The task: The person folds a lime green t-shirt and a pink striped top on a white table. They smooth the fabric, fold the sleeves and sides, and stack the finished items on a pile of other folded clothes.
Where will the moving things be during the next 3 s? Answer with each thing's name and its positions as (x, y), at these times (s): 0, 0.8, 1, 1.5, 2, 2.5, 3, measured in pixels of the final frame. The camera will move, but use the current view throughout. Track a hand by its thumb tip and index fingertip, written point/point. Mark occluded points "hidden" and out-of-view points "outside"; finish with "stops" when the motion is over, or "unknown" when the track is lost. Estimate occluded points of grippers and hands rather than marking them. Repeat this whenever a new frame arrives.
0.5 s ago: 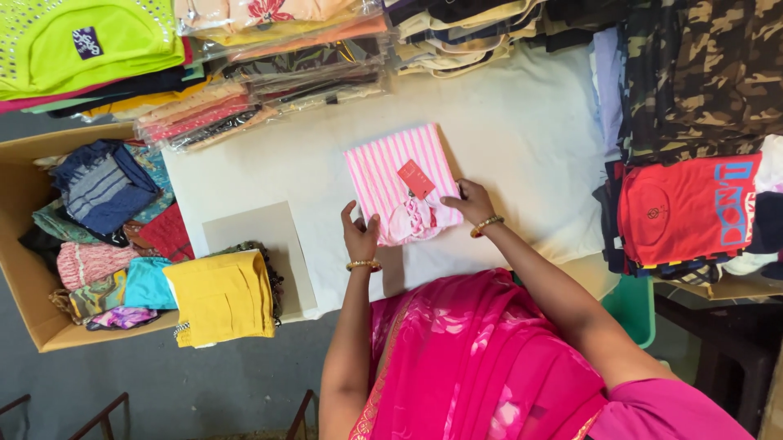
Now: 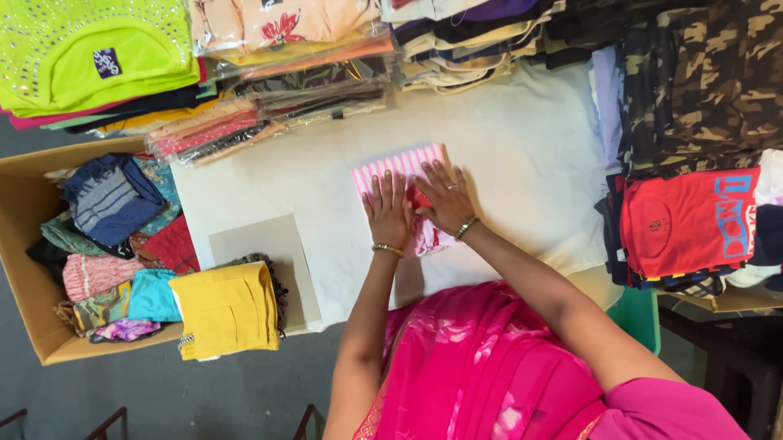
pink striped top: (407, 196) (407, 196) (407, 196) (402, 208) (401, 216) (402, 229) (345, 178)
left hand: (407, 201)/(397, 176) (404, 187)/(392, 160) (404, 187)/(391, 161) (375, 244)/(353, 226) (372, 241)/(371, 237) (371, 254)/(369, 237) (292, 243)/(282, 206)
right hand: (417, 209)/(418, 175) (410, 199)/(408, 164) (409, 197)/(408, 164) (443, 224)/(457, 196) (437, 229)/(445, 204) (433, 253)/(432, 204) (417, 222)/(400, 170)

